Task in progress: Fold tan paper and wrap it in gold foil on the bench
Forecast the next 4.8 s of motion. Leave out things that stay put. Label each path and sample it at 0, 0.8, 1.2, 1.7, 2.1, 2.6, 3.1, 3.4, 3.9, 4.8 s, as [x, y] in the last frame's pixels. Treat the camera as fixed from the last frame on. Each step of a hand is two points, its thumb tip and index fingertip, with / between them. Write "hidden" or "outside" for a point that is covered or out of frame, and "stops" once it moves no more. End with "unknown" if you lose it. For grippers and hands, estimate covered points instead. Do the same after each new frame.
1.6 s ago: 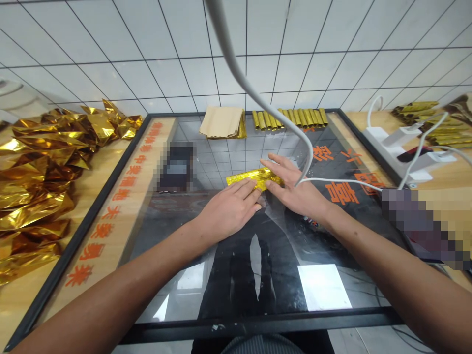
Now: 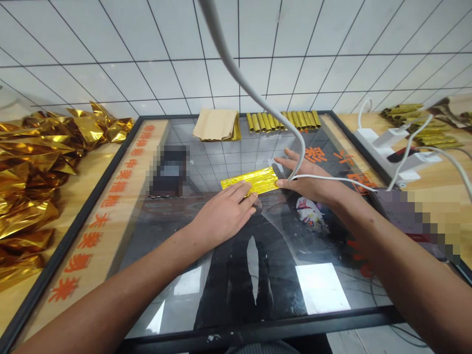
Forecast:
right hand: [276, 184]/[273, 161] [269, 176]/[275, 155] [274, 173]/[275, 156] [261, 181]/[262, 157] [270, 173]/[274, 152] [248, 198]/[240, 167] [251, 194]/[250, 174] [257, 188]/[257, 170] [268, 177]/[270, 156] [250, 191]/[250, 172]

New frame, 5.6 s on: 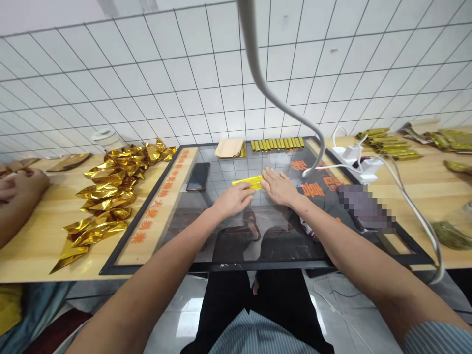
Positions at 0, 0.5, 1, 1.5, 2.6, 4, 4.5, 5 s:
left hand: [251, 196]/[256, 193] [250, 196]/[258, 193] [246, 200]/[252, 192] [237, 206]/[240, 198] [261, 213]/[251, 196] [265, 194]/[250, 181] [254, 195]/[241, 182] [249, 196]/[236, 184]
right hand: [262, 180]/[262, 172] [248, 192]/[248, 180] [250, 194]/[251, 180] stops

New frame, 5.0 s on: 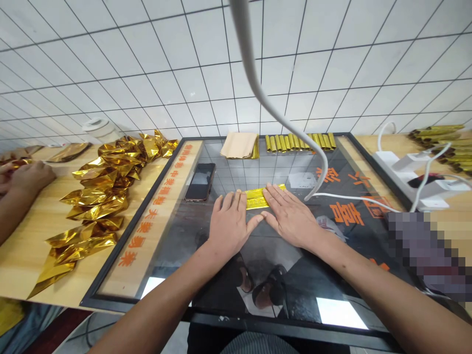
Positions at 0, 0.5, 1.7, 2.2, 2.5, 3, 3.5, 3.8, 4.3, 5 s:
folded gold foil paper strip: [262, 198] [261, 197] [262, 196] [262, 195] [266, 196] [272, 204] [270, 206] [267, 210] [270, 207] [270, 196]
left hand: [261, 215]/[245, 195] [268, 222]/[257, 199] [264, 221]/[257, 198] [264, 217]/[258, 200] [253, 204]/[252, 192] [259, 214]/[268, 214] [258, 216]/[267, 214] [265, 221]/[268, 217] [246, 203]/[254, 192] [247, 203]/[254, 194]
right hand: [263, 213]/[264, 191] [263, 213]/[264, 191] [263, 204]/[262, 188] [286, 194]/[285, 179] [288, 194]/[289, 185] [284, 199]/[276, 178] [283, 209]/[280, 193] [288, 214]/[279, 196] [289, 205]/[281, 187] [292, 193]/[285, 177]

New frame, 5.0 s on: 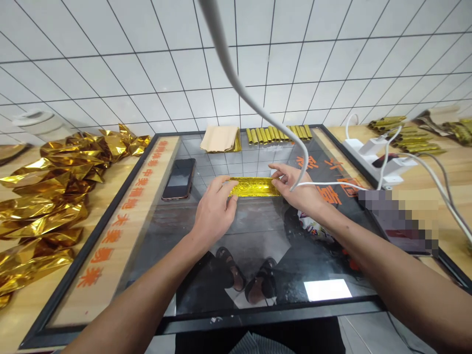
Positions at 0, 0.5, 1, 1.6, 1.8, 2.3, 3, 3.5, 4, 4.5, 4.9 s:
left hand: [232, 196]/[239, 186] [240, 200]/[246, 196] [252, 210]/[251, 188] [252, 213]/[251, 192] [252, 214]/[250, 193] [254, 207]/[250, 187] [256, 211]/[249, 189] [255, 216]/[247, 192] [259, 218]/[254, 194] [264, 204]/[257, 185] [250, 211]/[243, 189]
right hand: [277, 182]/[268, 167] [270, 184]/[258, 171] [258, 197]/[250, 180] [251, 205]/[249, 182] [251, 205]/[249, 183] [252, 205]/[250, 183] [247, 202]/[250, 180] [248, 203]/[251, 181] [252, 199]/[251, 181] stops

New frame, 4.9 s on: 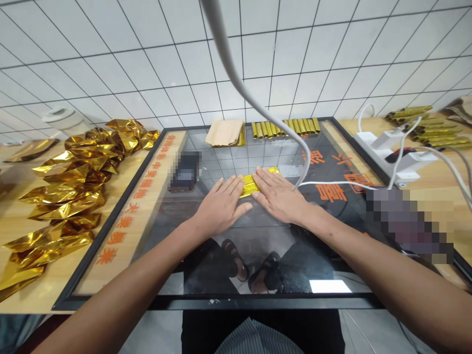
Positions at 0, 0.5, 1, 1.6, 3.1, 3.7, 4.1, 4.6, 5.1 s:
left hand: [251, 205]/[246, 183] [244, 215]/[246, 195] [258, 209]/[257, 187] [257, 212]/[257, 191] stops
right hand: [253, 195]/[253, 176] [254, 195]/[253, 175] [254, 194]/[255, 175] [273, 181]/[269, 168] [248, 211]/[256, 186] [259, 195]/[268, 175] [261, 195]/[268, 177] [250, 195]/[252, 177] [267, 183]/[268, 169]

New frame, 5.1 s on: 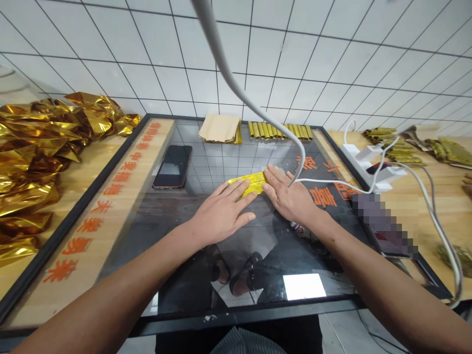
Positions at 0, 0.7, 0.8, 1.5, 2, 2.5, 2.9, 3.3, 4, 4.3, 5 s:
left hand: [255, 215]/[256, 196] [254, 216]/[254, 195] [253, 217]/[252, 195] [233, 224]/[234, 203] [249, 210]/[247, 191] [244, 218]/[243, 194] [246, 219]/[244, 194] [245, 219]/[244, 193] [245, 218]/[244, 193] [244, 218]/[246, 190] [244, 218]/[242, 194]
right hand: [265, 186]/[264, 171] [249, 200]/[249, 178] [249, 200]/[250, 178] [249, 200]/[251, 179] [249, 199]/[251, 178] [257, 193]/[259, 174] [265, 187]/[267, 169] [238, 218]/[239, 189] [264, 185]/[272, 166] [237, 204]/[239, 180] [261, 184]/[262, 169]

